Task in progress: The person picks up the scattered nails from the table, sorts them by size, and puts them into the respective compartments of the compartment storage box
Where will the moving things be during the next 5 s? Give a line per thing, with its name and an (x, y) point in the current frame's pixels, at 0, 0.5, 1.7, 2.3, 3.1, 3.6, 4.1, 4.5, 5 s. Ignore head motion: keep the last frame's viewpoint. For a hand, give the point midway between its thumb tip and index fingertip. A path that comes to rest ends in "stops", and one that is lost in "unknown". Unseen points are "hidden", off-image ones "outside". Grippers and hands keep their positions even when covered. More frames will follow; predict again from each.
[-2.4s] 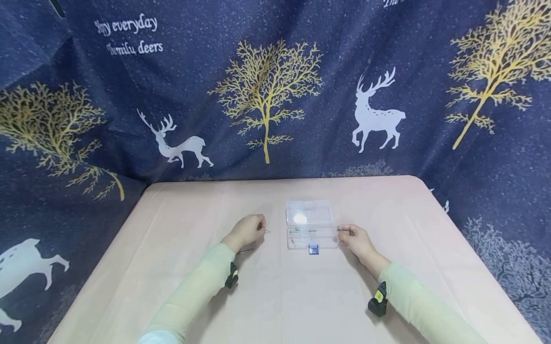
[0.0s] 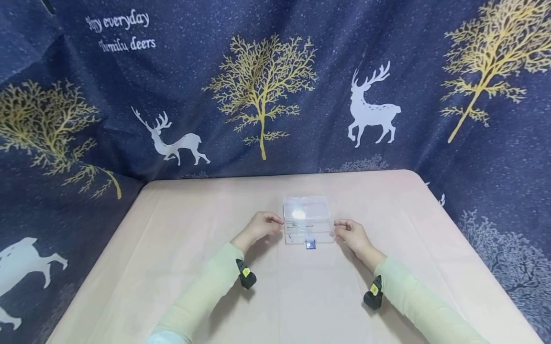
left hand: (281, 227) (268, 215) (251, 222) (248, 220) (248, 221) (248, 221) (245, 219) (248, 220) (255, 223)

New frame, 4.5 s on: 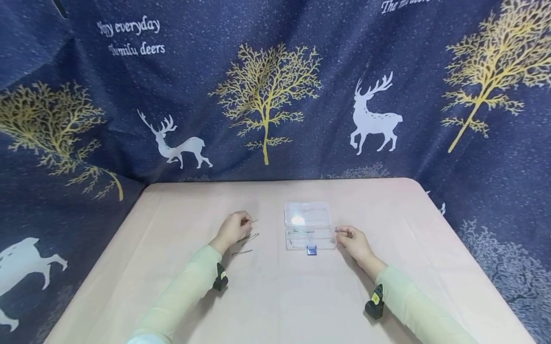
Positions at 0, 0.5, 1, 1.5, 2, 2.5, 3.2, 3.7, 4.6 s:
short silver nail: (255, 221) (260, 230) (271, 233) (285, 237) (290, 239) (291, 241) hidden hidden hidden
left hand: (250, 224) (257, 227) (268, 229) (285, 233) (289, 236) (290, 236) (277, 229) (253, 235) (242, 245)

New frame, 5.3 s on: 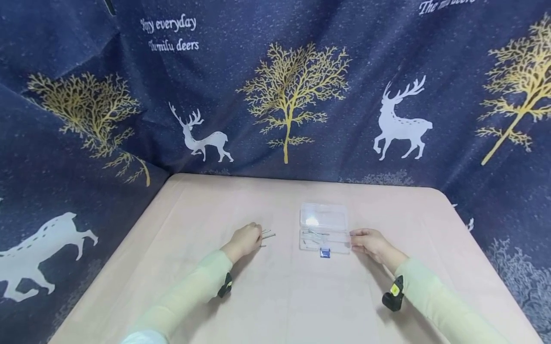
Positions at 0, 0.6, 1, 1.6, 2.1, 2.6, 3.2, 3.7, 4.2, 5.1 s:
long dark nail: (268, 236) (281, 235) (291, 229) (305, 226) (314, 227) (318, 234) (320, 232) (320, 232) (320, 232) hidden
left hand: (259, 240) (272, 236) (279, 229) (295, 225) (305, 225) (310, 227) (298, 223) (274, 225) (257, 233) (251, 238)

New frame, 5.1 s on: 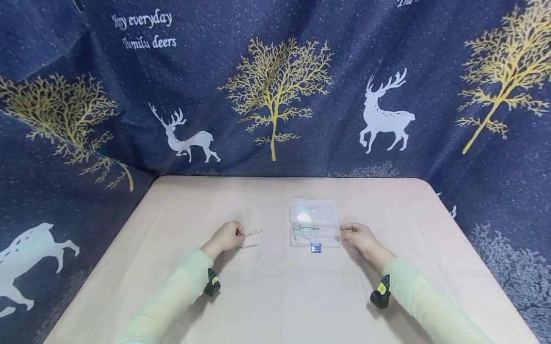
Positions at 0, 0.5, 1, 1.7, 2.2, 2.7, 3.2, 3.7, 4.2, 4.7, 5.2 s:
long dark nail: (254, 232) (253, 232) (256, 234) (270, 229) (288, 226) (302, 224) (306, 227) (309, 229) hidden hidden hidden
left hand: (241, 238) (242, 236) (245, 234) (259, 231) (277, 227) (292, 223) (297, 224) (289, 222) (275, 225) (259, 233) (244, 242)

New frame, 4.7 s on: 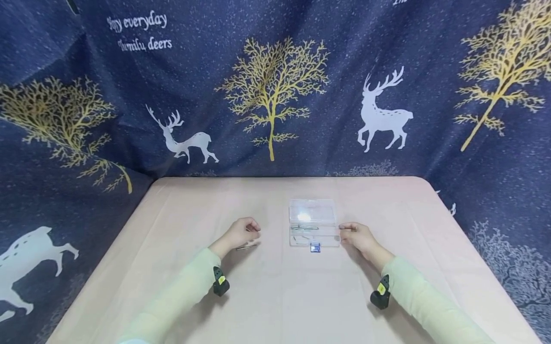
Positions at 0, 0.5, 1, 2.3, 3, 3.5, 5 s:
long dark nail: (247, 246) (247, 246) (247, 246) (244, 241) (255, 241) (266, 236) (296, 223)
left hand: (258, 233) (243, 242) (238, 251) (236, 241) (245, 241) (256, 236) (288, 223)

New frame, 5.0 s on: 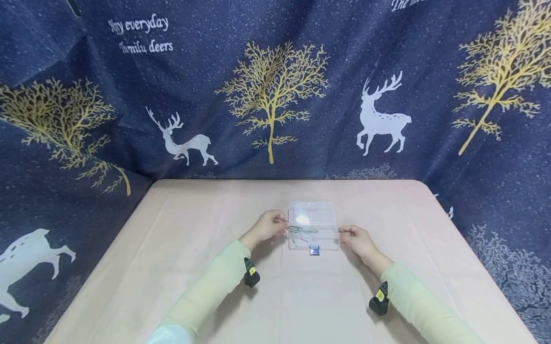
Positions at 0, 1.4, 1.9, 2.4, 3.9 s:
left hand: (287, 225) (295, 224) (279, 220) (264, 225) (246, 236)

